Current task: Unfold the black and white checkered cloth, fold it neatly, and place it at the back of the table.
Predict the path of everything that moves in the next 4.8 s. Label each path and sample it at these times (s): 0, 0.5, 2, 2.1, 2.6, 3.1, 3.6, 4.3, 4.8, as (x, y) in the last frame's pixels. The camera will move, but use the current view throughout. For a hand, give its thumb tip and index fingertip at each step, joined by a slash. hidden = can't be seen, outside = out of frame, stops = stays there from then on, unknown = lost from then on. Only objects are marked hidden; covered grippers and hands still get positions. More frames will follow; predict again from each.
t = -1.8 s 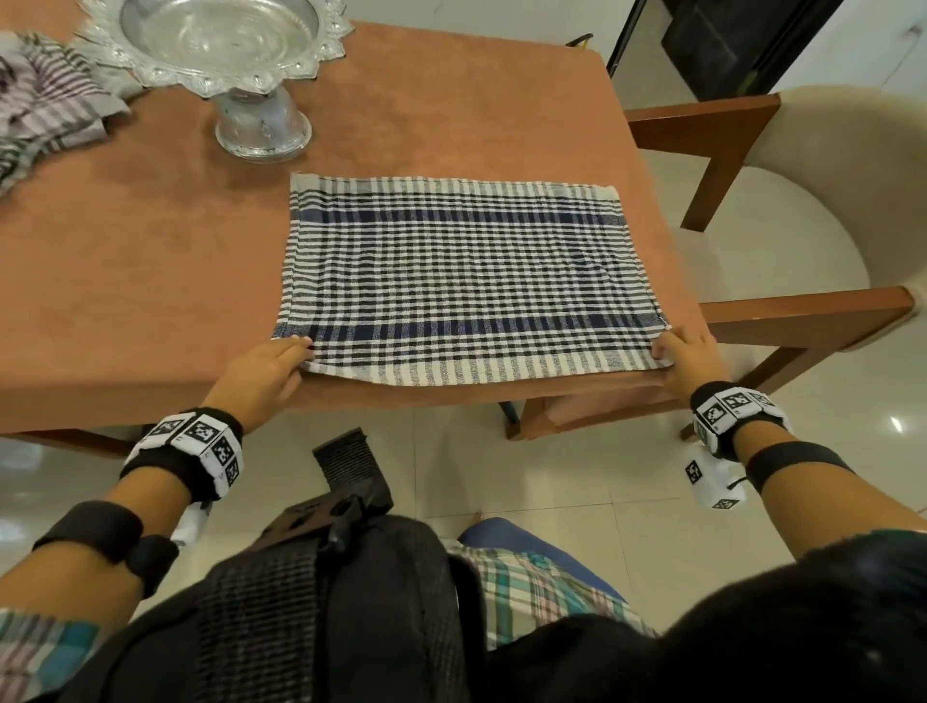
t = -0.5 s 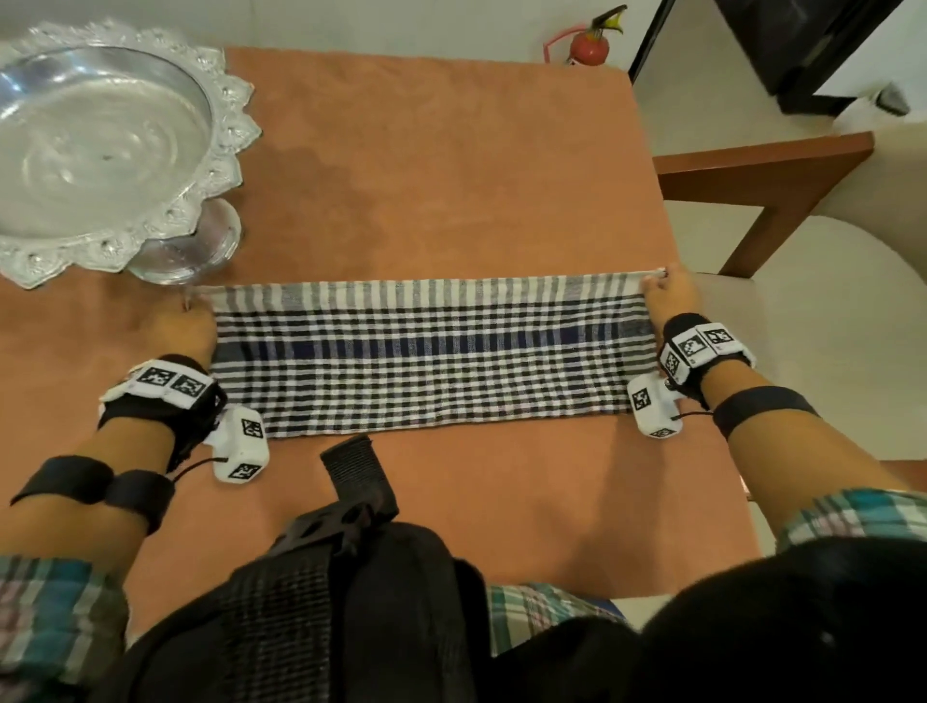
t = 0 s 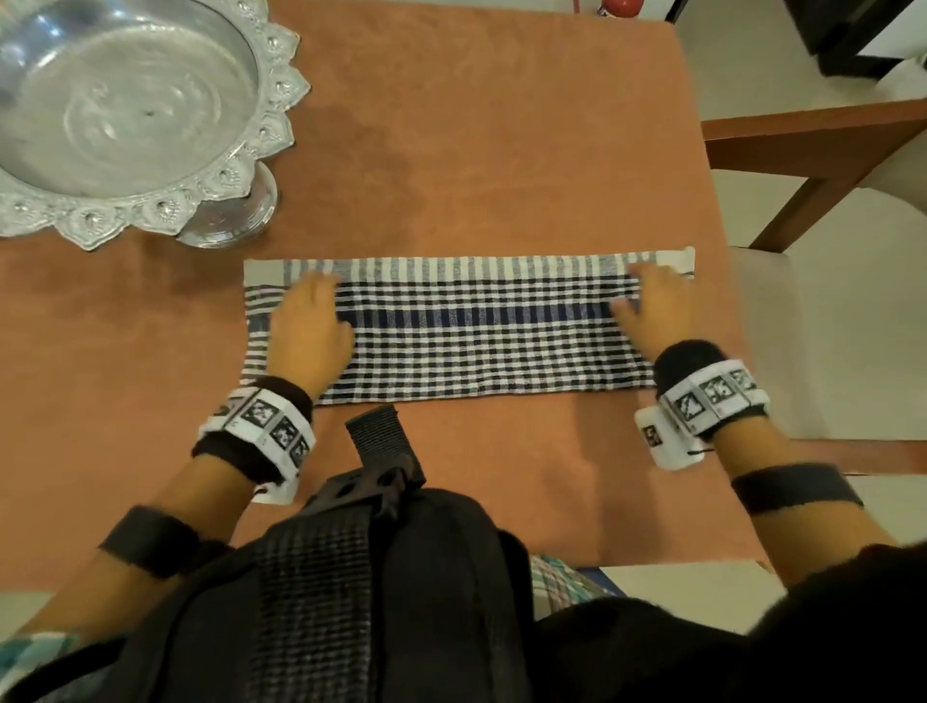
black and white checkered cloth: (466, 326) (468, 330) (471, 330) (470, 331) (468, 328) (460, 328) (429, 321) (371, 335) (345, 338)
left hand: (334, 321)/(328, 281) (308, 412)/(312, 410) (404, 328)/(384, 284) (368, 327)/(339, 285) (473, 372)/(458, 320) (609, 346)/(606, 335) (557, 306)/(549, 306) (277, 292)/(287, 296) (248, 286)/(249, 255)
right hand: (618, 302)/(633, 276) (648, 393)/(638, 375) (541, 306)/(558, 267) (596, 301)/(621, 268) (632, 377)/(653, 337) (679, 367)/(680, 376) (553, 385)/(563, 379) (300, 397)/(289, 386) (267, 406)/(260, 382)

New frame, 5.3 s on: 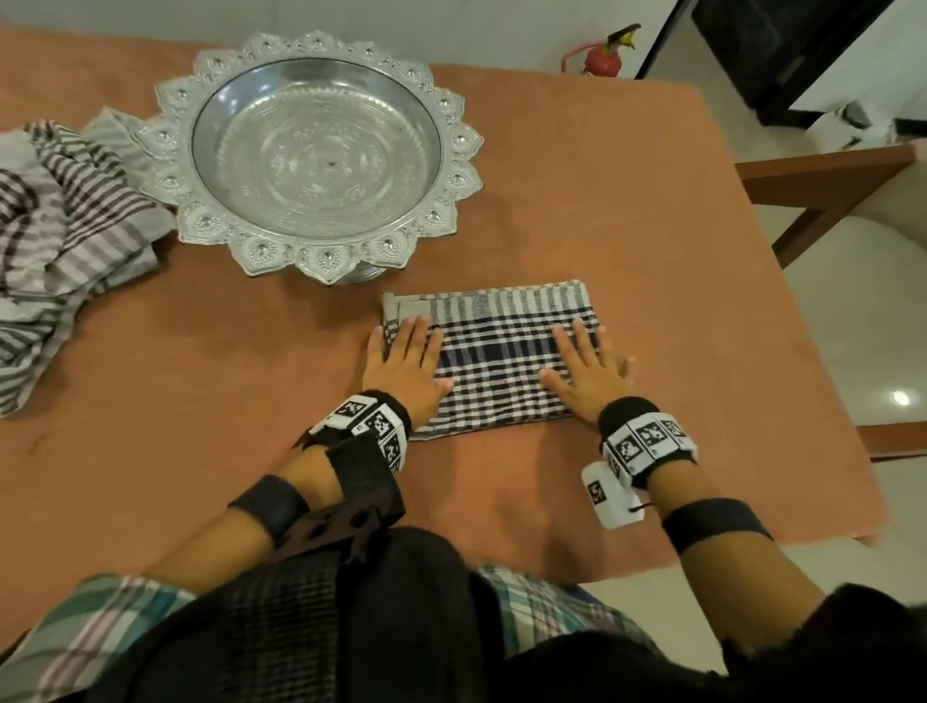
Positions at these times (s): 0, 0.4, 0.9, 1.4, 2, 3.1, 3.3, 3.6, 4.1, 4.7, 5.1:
black and white checkered cloth: (495, 358) (498, 354) (502, 353) (505, 352) (510, 372) (500, 355) (498, 356) (496, 355) (491, 358) (445, 362) (437, 361)
left hand: (450, 374)/(435, 326) (496, 384)/(484, 334) (531, 346)/(527, 320) (435, 418)/(447, 402) (432, 406)/(427, 405) (472, 386)/(461, 339) (467, 389)/(449, 344) (516, 395)/(509, 351) (452, 342)/(476, 336) (398, 352)/(401, 350) (420, 382)/(414, 326)
right hand: (540, 371)/(556, 329) (555, 368)/(580, 323) (585, 370)/(592, 356) (612, 391)/(596, 386) (614, 384)/(609, 390) (501, 391)/(486, 347) (543, 358)/(541, 321) (569, 357)/(596, 343) (512, 333)/(528, 332) (425, 414)/(411, 377) (443, 377)/(442, 328)

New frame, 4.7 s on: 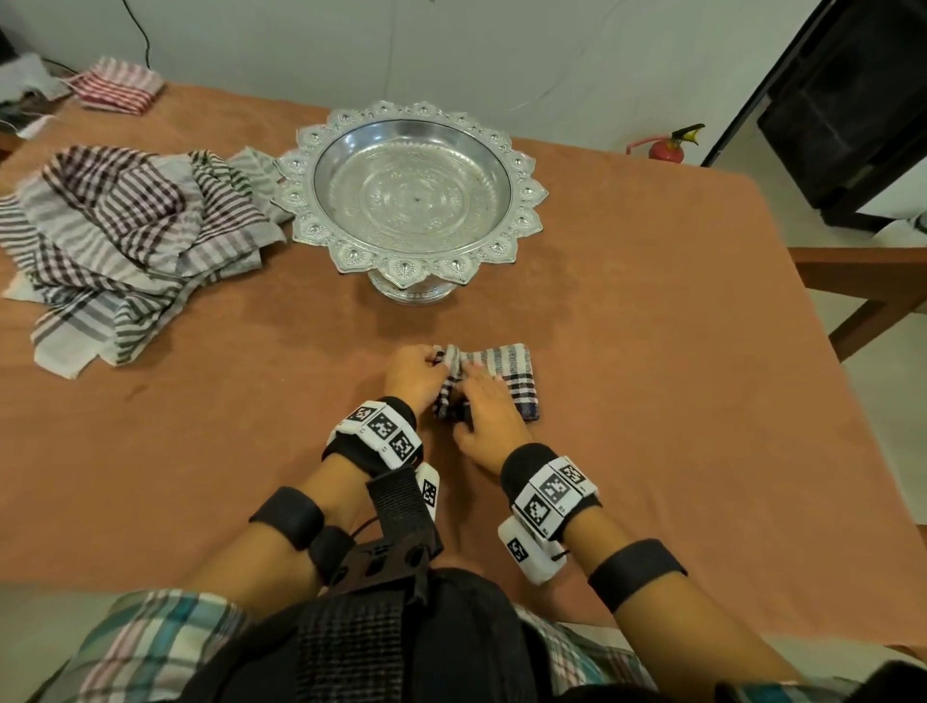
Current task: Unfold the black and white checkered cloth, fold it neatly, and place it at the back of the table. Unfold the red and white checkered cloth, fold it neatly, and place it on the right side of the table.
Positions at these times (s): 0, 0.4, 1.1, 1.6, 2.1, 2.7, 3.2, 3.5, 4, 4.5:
black and white checkered cloth: (487, 381) (479, 380) (475, 379) (374, 330) outside outside (412, 120) (413, 135) (412, 137) (403, 130)
left hand: (446, 365)/(448, 364) (462, 396)/(463, 345) (456, 377)/(435, 363) (329, 368)/(343, 330) outside outside (385, 117)/(378, 65) (384, 121)/(377, 86) (401, 138)/(401, 115) (336, 52)/(344, 34)
right hand: (461, 425)/(453, 390) (483, 394)/(488, 351) (484, 397)/(475, 377) (410, 331)/(380, 290) outside outside (433, 125)/(428, 82) (431, 141)/(430, 106) (416, 127)/(421, 118) (388, 15)/outside

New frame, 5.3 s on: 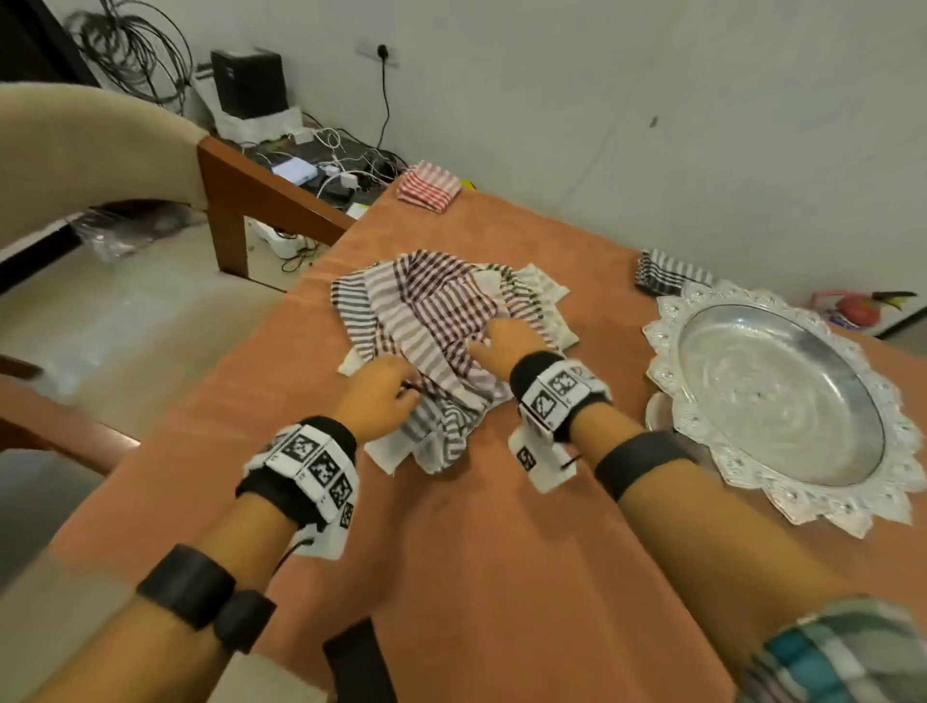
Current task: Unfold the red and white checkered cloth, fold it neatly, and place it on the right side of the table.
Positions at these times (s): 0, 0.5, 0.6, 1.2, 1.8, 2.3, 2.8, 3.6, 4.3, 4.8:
dark red and white checkered cloth: (439, 319) (436, 309) (438, 311) (649, 603) outside outside outside outside (872, 696) (906, 691)
left hand: (413, 387)/(416, 381) (431, 384)/(449, 362) (439, 374)/(462, 339) (772, 598)/(784, 594) outside outside outside outside outside outside/(915, 694)
right hand: (469, 342)/(488, 356) (494, 361)/(489, 354) (514, 363)/(504, 347) outside/(840, 662) outside outside unknown

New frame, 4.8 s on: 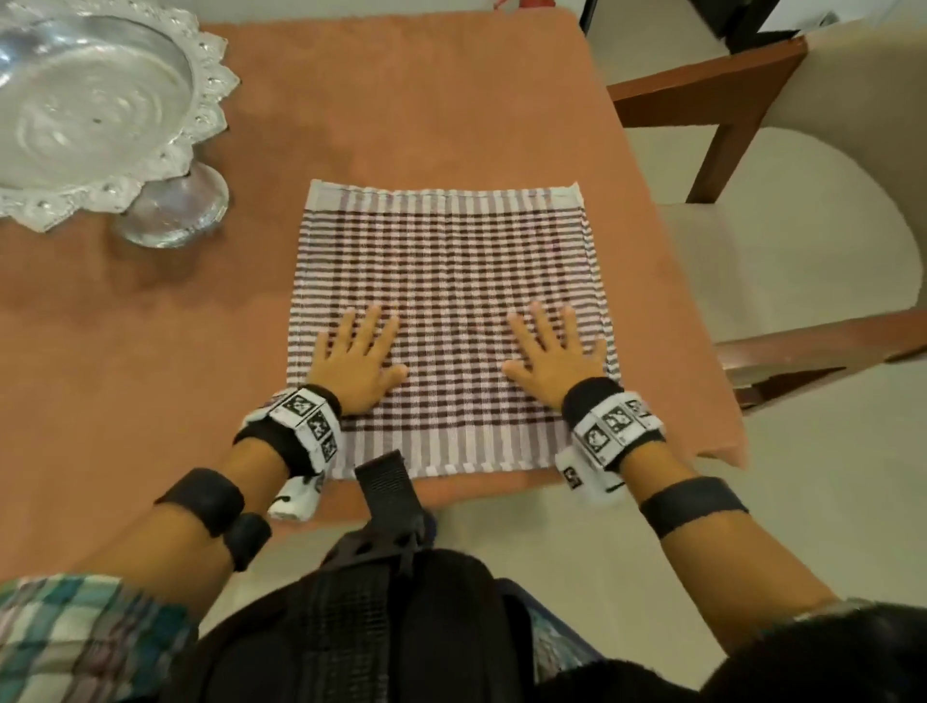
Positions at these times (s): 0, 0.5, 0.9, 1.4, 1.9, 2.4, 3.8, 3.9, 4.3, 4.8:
dark red and white checkered cloth: (452, 322) (458, 340) (458, 346) (456, 331) (445, 268) (453, 255) (447, 251) (449, 251) (444, 252) (438, 245)
left hand: (404, 365)/(392, 320) (321, 474)/(321, 426) (282, 501)/(303, 484) (274, 435)/(281, 428) (285, 198)/(294, 203) (311, 185)/(316, 177) (415, 234)/(409, 198) (445, 236)/(442, 203) (429, 253)/(424, 215) (503, 252)/(507, 245)
right hand: (503, 364)/(512, 319) (571, 451)/(570, 401) (609, 481)/(594, 443) (623, 420)/(615, 425) (598, 228)/(595, 234) (587, 193)/(586, 202) (489, 230)/(492, 194) (463, 231)/(461, 196) (585, 263)/(608, 254) (570, 276)/(573, 271)

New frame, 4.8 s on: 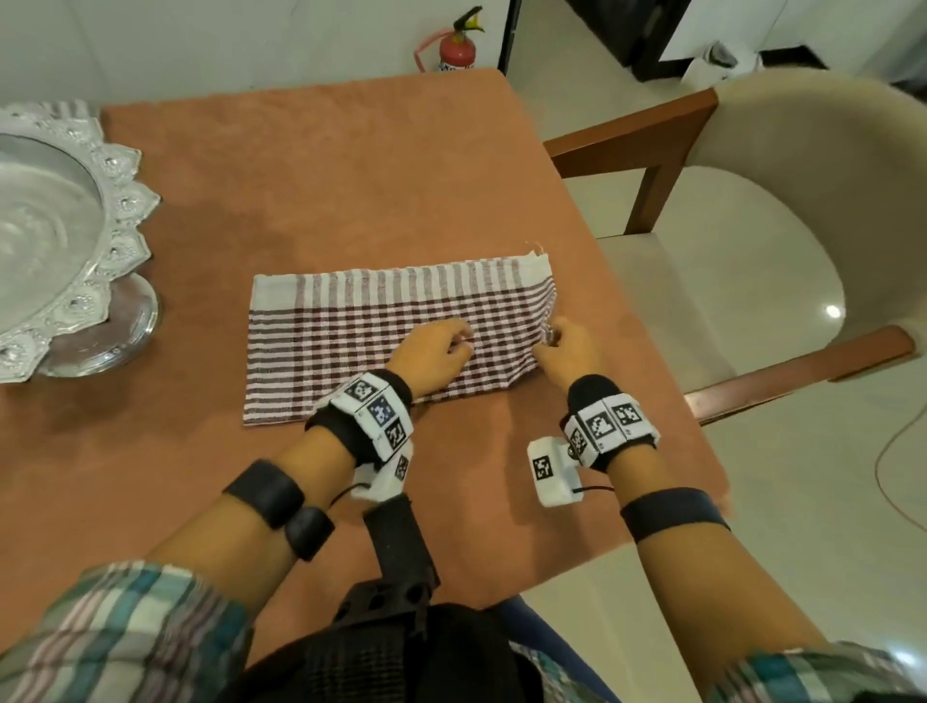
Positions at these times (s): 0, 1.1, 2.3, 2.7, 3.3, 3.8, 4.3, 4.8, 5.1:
dark red and white checkered cloth: (401, 336) (346, 336) (327, 342) (342, 342) (331, 341) (339, 416) (346, 415) stops
left hand: (471, 339)/(473, 328) (282, 302)/(305, 281) (276, 324)/(265, 263) (313, 342)/(303, 300) (253, 435)/(271, 412) (278, 501)/(293, 484) (240, 406)/(257, 387) (323, 439)/(309, 386) (336, 446)/(321, 404)
right hand: (540, 351)/(544, 349) (306, 388)/(294, 387) (361, 344)/(357, 320) (372, 310)/(387, 266) (420, 410)/(397, 384) (431, 430)/(424, 429) (404, 367)/(410, 370) (415, 351)/(428, 372) (404, 394)/(418, 365)

